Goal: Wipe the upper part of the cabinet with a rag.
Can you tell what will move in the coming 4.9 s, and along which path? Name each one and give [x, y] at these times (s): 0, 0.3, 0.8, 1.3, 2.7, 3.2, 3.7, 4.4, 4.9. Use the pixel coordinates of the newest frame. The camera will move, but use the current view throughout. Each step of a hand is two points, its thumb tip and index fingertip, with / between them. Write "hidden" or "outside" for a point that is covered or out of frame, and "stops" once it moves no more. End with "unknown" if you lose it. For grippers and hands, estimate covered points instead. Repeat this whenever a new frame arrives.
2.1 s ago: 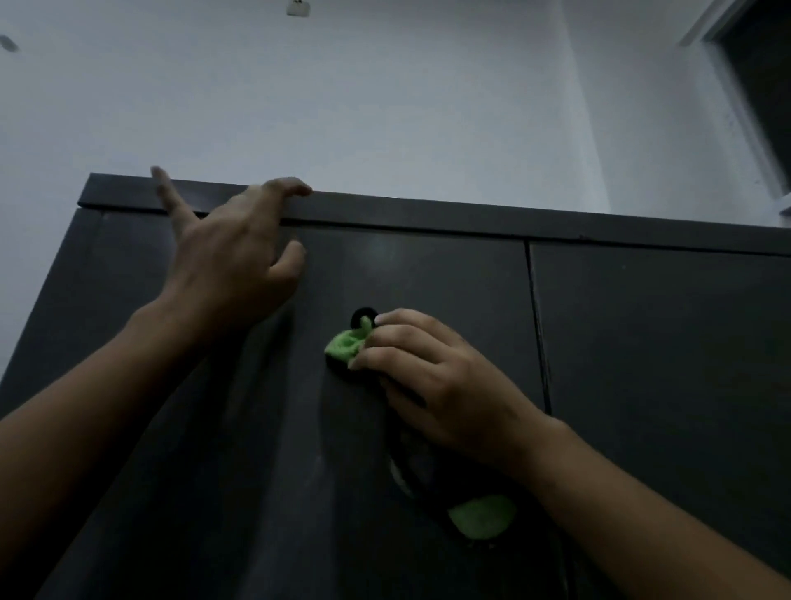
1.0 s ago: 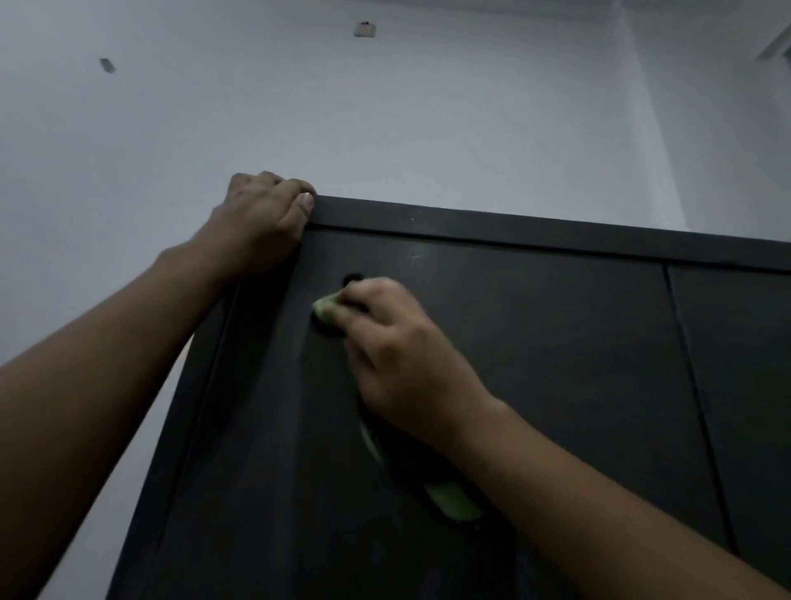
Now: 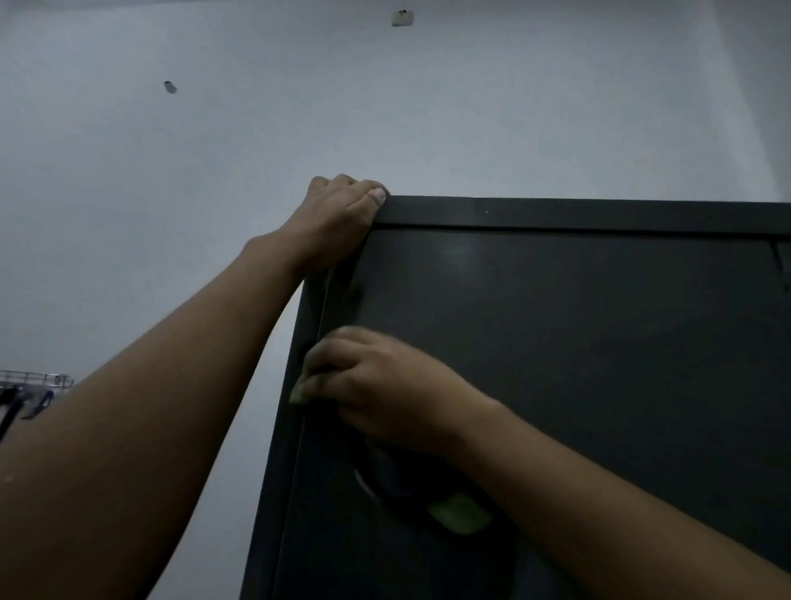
gray and green rag: [389, 452] [403, 453] [564, 369] [566, 414] [765, 388] [674, 411] [670, 314] [586, 314] [594, 295]
left hand: [375, 181]/[391, 211] [381, 202]/[380, 191] [416, 225]/[405, 184] [519, 320]/[533, 284] [679, 260]/[694, 264] [566, 272]/[567, 219] [535, 245]/[534, 204] [525, 245]/[534, 211] [479, 243]/[484, 199]
right hand: [336, 390]/[309, 383] [356, 380]/[332, 371] [564, 294]/[541, 255] [537, 355]/[547, 292] [754, 371]/[754, 325] [646, 442]/[614, 354] [653, 316]/[647, 271] [582, 325]/[563, 275] [594, 298]/[571, 256]

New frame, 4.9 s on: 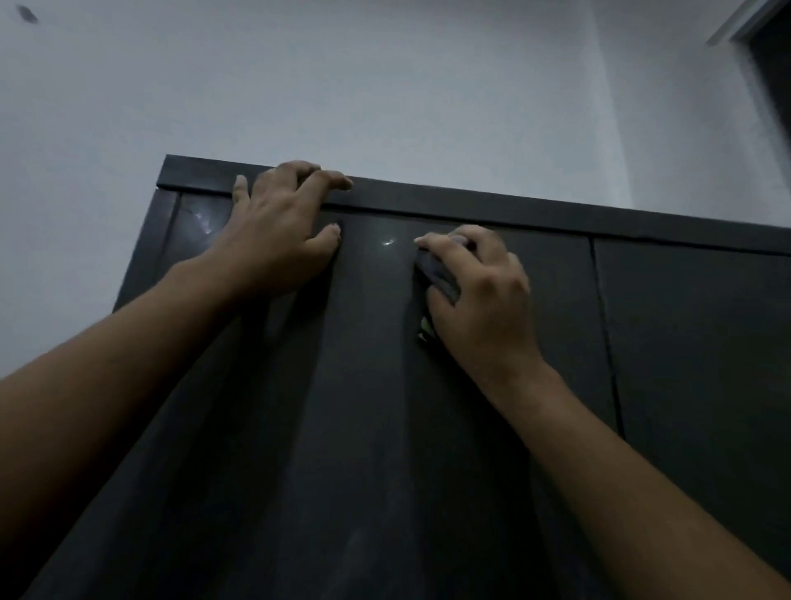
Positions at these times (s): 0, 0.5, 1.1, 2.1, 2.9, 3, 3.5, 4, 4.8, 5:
gray and green rag: [440, 278] [337, 335] [120, 501] [73, 470] outside [216, 451] [197, 599] [348, 566] [507, 416] [466, 521]
left hand: [337, 221]/[346, 177] [232, 239]/[230, 182] [127, 300]/[164, 277] [54, 394]/[114, 359] [97, 401]/[76, 348] [87, 403]/[76, 353] [182, 402]/[163, 328] [303, 417]/[316, 350] [358, 440]/[373, 378] [376, 438]/[385, 374]
right hand: [437, 281]/[424, 240] [328, 342]/[304, 314] [115, 534]/[67, 503] [61, 485]/[32, 451] outside [212, 463]/[182, 437] outside outside/[313, 579] [507, 419]/[486, 379] [455, 515]/[429, 491]

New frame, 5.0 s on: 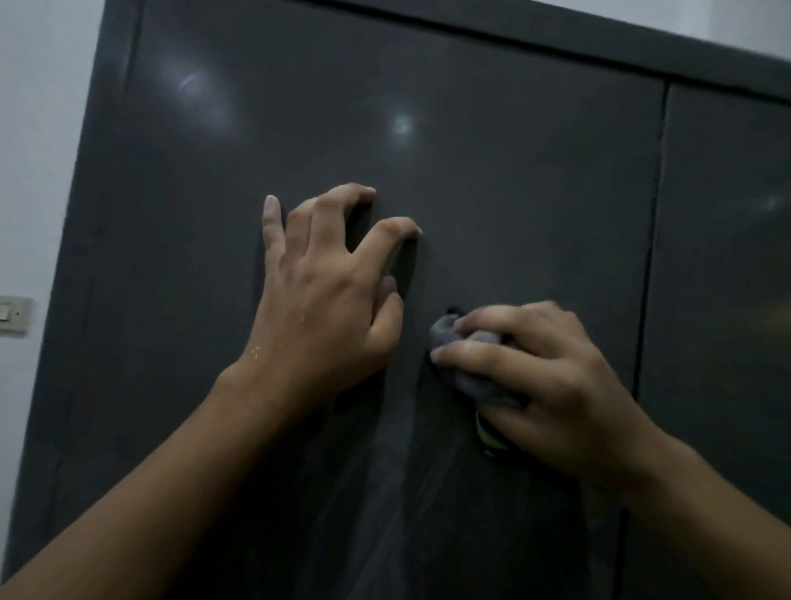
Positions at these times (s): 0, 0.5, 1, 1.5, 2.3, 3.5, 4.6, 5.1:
gray and green rag: [476, 371] [516, 372] [615, 309] [586, 417] [531, 461] [567, 450] [415, 522] [388, 329]
left hand: [390, 289]/[403, 225] [458, 279]/[461, 229] [486, 298]/[479, 242] [457, 334]/[472, 268] [450, 373]/[468, 293] [611, 486]/[581, 361] [303, 311]/[270, 226] [198, 280]/[182, 208]
right hand: [466, 366]/[442, 343] [511, 390]/[485, 360] [618, 318]/[599, 284] [588, 422]/[564, 412] [527, 477]/[505, 432] [556, 450]/[617, 356] [409, 543]/[384, 522] [372, 341]/[359, 302]

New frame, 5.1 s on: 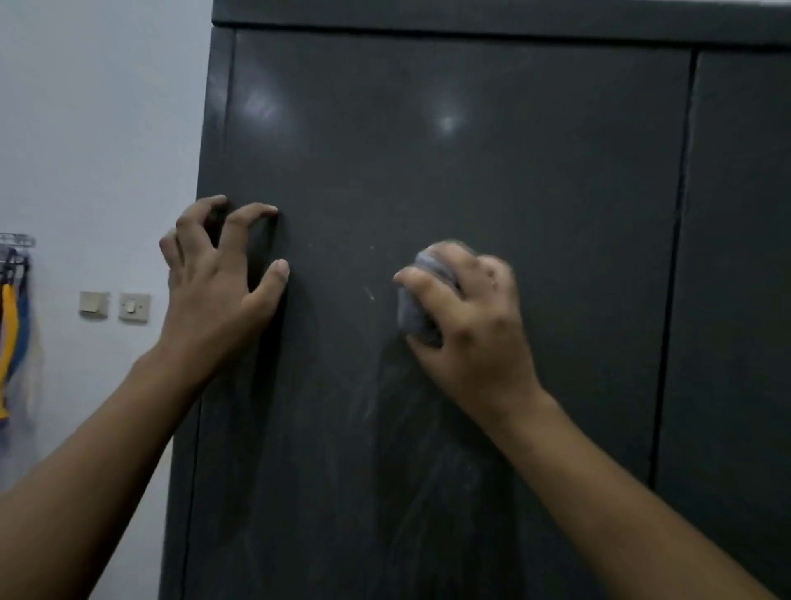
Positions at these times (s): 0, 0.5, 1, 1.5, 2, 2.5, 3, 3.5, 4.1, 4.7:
gray and green rag: [430, 297] [470, 245] [345, 357] [262, 322] [270, 276] [227, 195] [214, 221] [225, 260] [308, 376] [463, 404]
left hand: [285, 264]/[270, 210] [286, 289]/[277, 236] [240, 261]/[197, 209] [235, 277]/[203, 222] [211, 274]/[187, 234] [183, 274]/[198, 236] [182, 287]/[201, 253] [181, 303]/[192, 266] [180, 317]/[173, 282] [387, 362]/[374, 330]
right hand: [418, 306]/[406, 275] [455, 248]/[448, 225] [332, 354]/[319, 348] [268, 367]/[234, 296] [262, 297]/[256, 240] [228, 213]/[221, 168] [205, 235]/[195, 213] [227, 269]/[208, 242] [308, 380]/[283, 364] [466, 427]/[430, 391]

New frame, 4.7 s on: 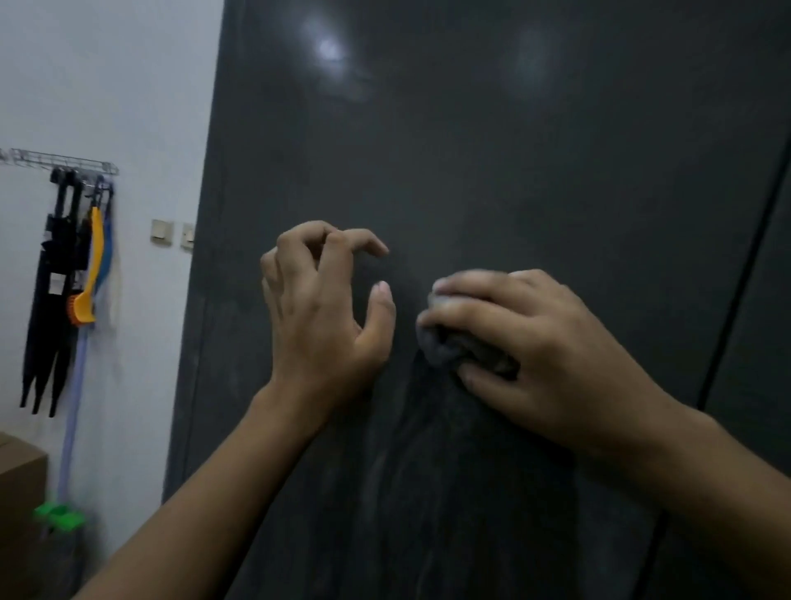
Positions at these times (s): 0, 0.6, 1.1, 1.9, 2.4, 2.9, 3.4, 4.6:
gray and green rag: [460, 336] [643, 363] [674, 429] [682, 476] [468, 415] [466, 419] [328, 402] [210, 369]
left hand: [383, 282]/[375, 246] [588, 314]/[621, 284] [636, 351]/[660, 316] [687, 427]/[659, 328] [497, 319]/[486, 292] [469, 393]/[468, 321] [313, 345]/[327, 276] [217, 295]/[208, 253]
right hand: [461, 362]/[424, 317] [630, 416]/[653, 292] [702, 457]/[723, 371] [646, 367]/[665, 336] [540, 402]/[528, 337] [542, 357]/[510, 340] [499, 358]/[488, 297] [347, 325]/[326, 280]

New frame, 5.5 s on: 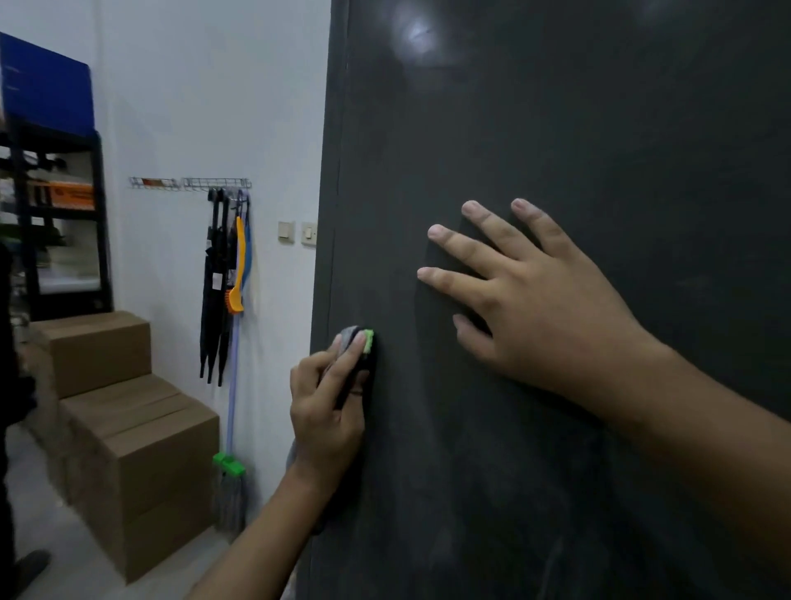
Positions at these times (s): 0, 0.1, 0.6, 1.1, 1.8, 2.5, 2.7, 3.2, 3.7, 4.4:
gray and green rag: [344, 402] [359, 379] [567, 329] [655, 355] [719, 340] [766, 397] outside [773, 296] [396, 197] [491, 308]
left hand: [356, 370]/[351, 333] [377, 344]/[373, 305] [605, 286]/[608, 218] [677, 242]/[695, 191] outside outside outside outside [371, 140]/[408, 45] [517, 261]/[536, 219]
right hand: [462, 307]/[438, 262] [493, 303]/[467, 259] outside outside outside outside outside outside [728, 225]/[690, 122] [706, 265]/[672, 171]

